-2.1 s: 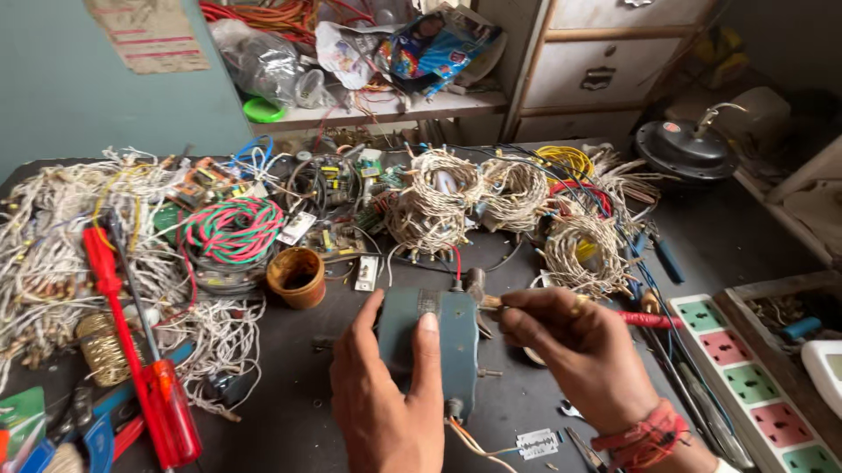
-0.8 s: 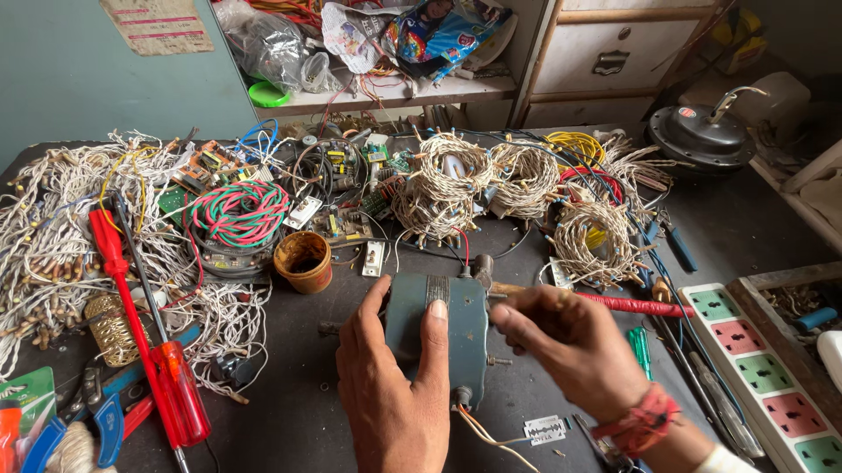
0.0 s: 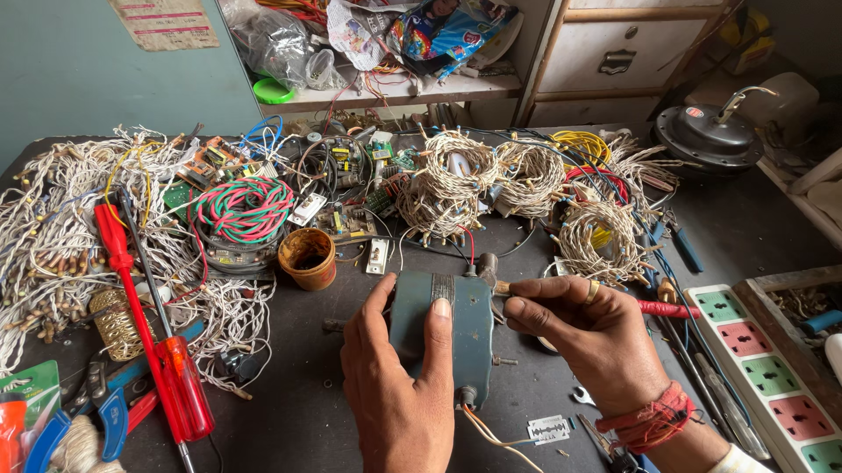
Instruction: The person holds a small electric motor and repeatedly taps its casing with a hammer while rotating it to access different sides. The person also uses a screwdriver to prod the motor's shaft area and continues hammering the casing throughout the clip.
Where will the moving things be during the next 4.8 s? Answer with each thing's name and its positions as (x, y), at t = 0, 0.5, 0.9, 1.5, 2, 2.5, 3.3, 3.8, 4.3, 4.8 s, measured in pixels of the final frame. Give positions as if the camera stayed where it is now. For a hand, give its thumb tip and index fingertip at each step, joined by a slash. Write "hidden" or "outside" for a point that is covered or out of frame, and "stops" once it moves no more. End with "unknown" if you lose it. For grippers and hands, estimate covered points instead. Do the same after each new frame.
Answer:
right hand: (525, 309)/(516, 292) (540, 269)/(513, 327) (563, 264)/(523, 325) (523, 288)/(516, 329) (534, 284)/(520, 331) (529, 284)/(513, 325) (530, 293)/(517, 324) (526, 292)/(504, 319) (518, 286)/(515, 324) (524, 290)/(511, 328)

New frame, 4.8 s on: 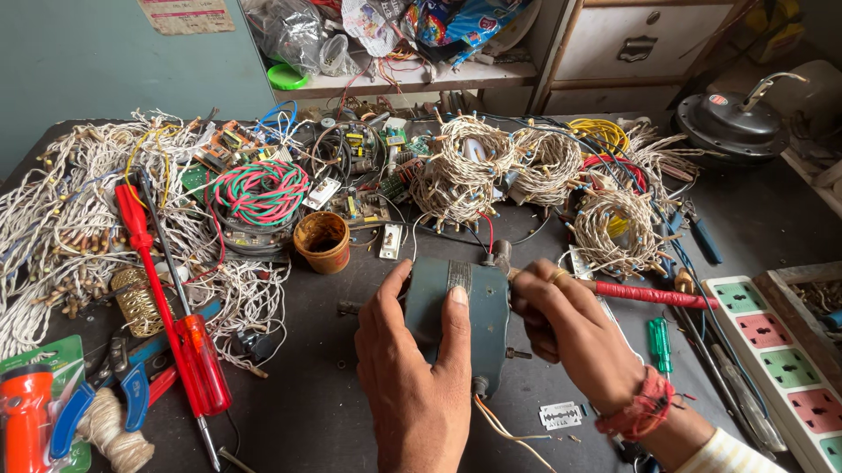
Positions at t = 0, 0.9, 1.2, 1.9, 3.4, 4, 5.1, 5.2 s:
blue-grey electric motor: (458, 322) (457, 323) (458, 322) (459, 324) (458, 326) (458, 328) (455, 363) (453, 360)
left hand: (459, 297)/(404, 267) (457, 297)/(405, 271) (458, 298)/(404, 270) (459, 299)/(404, 271) (458, 300)/(404, 275) (462, 304)/(406, 278) (440, 301)/(402, 297) (435, 296)/(402, 298)
right hand: (539, 277)/(526, 315) (537, 258)/(534, 319) (532, 272)/(523, 308) (526, 261)/(526, 319) (522, 280)/(510, 302) (523, 276)/(521, 311) (542, 296)/(492, 281) (523, 330)/(496, 285)

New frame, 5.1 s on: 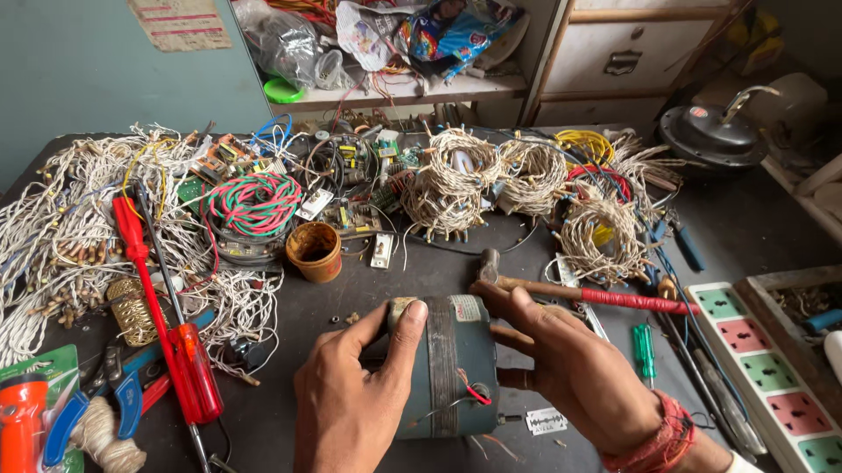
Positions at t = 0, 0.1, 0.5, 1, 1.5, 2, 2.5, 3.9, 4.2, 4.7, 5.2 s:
blue-grey electric motor: (439, 365) (438, 362) (442, 357) (449, 352) (442, 353) (442, 350) (442, 350) (442, 343) (438, 347) (441, 348) (469, 339)
long thin metal bolt: hidden hidden hidden hidden hidden hidden hidden (448, 245) (295, 246) (316, 292) (322, 298)
left hand: (425, 304)/(389, 302) (420, 300)/(389, 303) (380, 301)/(374, 339) (308, 336)/(301, 336) (400, 313)/(377, 328) (395, 317)/(375, 333) (394, 317)/(376, 333) (380, 283)/(379, 261) (322, 281)/(332, 265) (348, 292)/(341, 283) (341, 284)/(336, 288)
right hand: (524, 299)/(478, 286) (506, 332)/(481, 290) (497, 358)/(487, 283) (468, 441)/(473, 276) (600, 327)/(630, 329) (621, 345)/(638, 319) (595, 328)/(596, 312) (513, 270)/(494, 247) (469, 398)/(469, 263) (448, 414)/(463, 275) (507, 384)/(495, 273)

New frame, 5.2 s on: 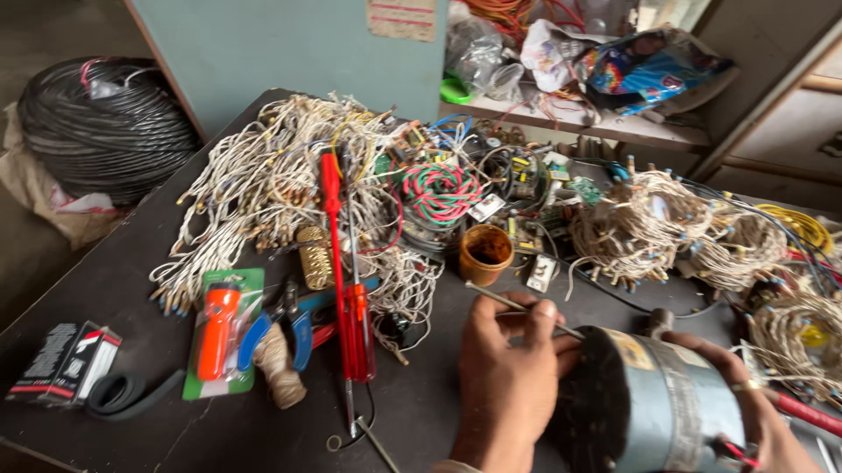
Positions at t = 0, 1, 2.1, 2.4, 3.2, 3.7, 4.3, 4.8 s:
blue-grey electric motor: (651, 405) (636, 404) (685, 407) (687, 409) (653, 410) (635, 413) (653, 419) (642, 414)
long thin metal bolt: (521, 309) (518, 306) (496, 315) (512, 315) (533, 313) (535, 317) (544, 327) (539, 331)
left hand: (548, 302)/(535, 303) (547, 304)/(482, 268) (481, 312)/(478, 300) (491, 303)/(481, 307) (502, 296)/(501, 301) (507, 305)/(510, 296) (519, 303)/(516, 329) (523, 307)/(513, 349)
right hand: (680, 471)/(680, 342) (634, 470)/(654, 345) outside/(682, 344) outside/(685, 344) outside/(669, 344) outside/(674, 353) outside/(671, 347) outside/(661, 345)

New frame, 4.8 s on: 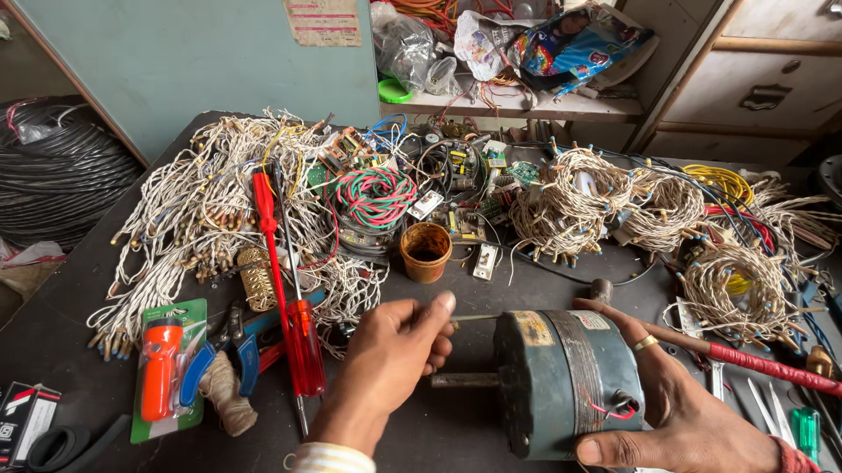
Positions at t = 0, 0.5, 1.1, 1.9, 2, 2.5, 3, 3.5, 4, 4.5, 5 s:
blue-grey electric motor: (568, 382) (567, 383) (561, 382) (528, 388) (537, 387) (541, 353) (547, 355) (541, 349) (539, 341) (543, 331) (551, 326)
long thin metal bolt: (470, 318) (476, 314) (490, 288) (616, 346) (634, 346) (629, 374) (654, 370) (649, 354) (652, 357) (650, 349) (653, 345)
left hand: (451, 297)/(449, 339) (458, 304)/(446, 328) (468, 281)/(454, 289) (420, 270)/(448, 280) (494, 311)/(466, 318) (578, 395)/(496, 281) (589, 434)/(500, 289) (569, 429)/(461, 270) (564, 413)/(465, 275) (550, 401)/(480, 284) (551, 398)/(483, 281)
right hand: (585, 446)/(591, 313) (579, 447)/(594, 313) (560, 423)/(603, 318) (577, 392)/(595, 357) (607, 368)/(594, 359) (654, 350)/(630, 338) (664, 358)/(646, 322) (658, 357)/(645, 328) (659, 352)/(635, 347) (658, 336)/(628, 347) (660, 340)/(648, 327)

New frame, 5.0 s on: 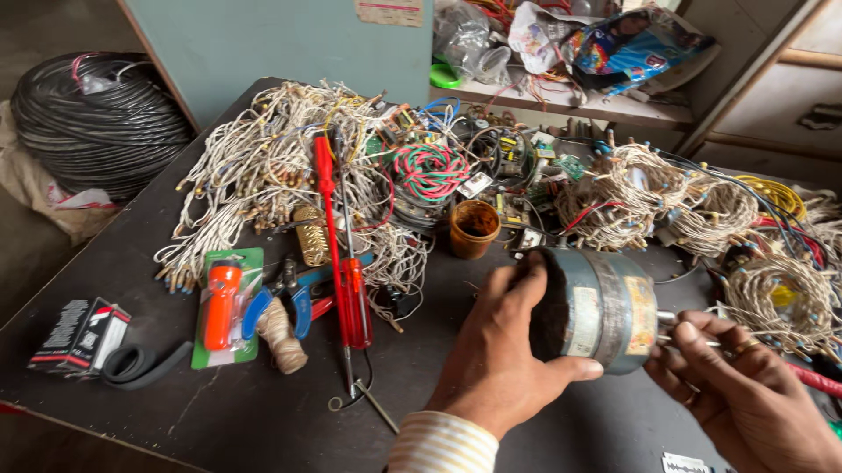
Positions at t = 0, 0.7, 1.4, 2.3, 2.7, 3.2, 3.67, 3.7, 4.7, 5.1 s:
blue-grey electric motor: (592, 309) (584, 305) (590, 307) (589, 308) (588, 307) (593, 299) (619, 296) (619, 296) (611, 296) (609, 301)
long thin metal bolt: (689, 342) (680, 333) (659, 337) hidden hidden hidden hidden hidden hidden hidden
left hand: (595, 369)/(535, 255) (592, 358)/(538, 253) (598, 365)/(541, 256) (597, 367)/(540, 253) (596, 365)/(539, 259) (614, 342)/(542, 245) (650, 348)/(575, 251) (652, 347)/(576, 250) (640, 350)/(558, 255) (637, 354)/(557, 254)
right hand: (697, 337)/(685, 324) (700, 336)/(671, 315) (689, 328)/(662, 352) (685, 326)/(678, 374) (691, 344)/(664, 336) (689, 334)/(665, 325) (713, 326)/(692, 323) (714, 326)/(693, 321) (706, 322)/(684, 321) (701, 316)/(675, 326)

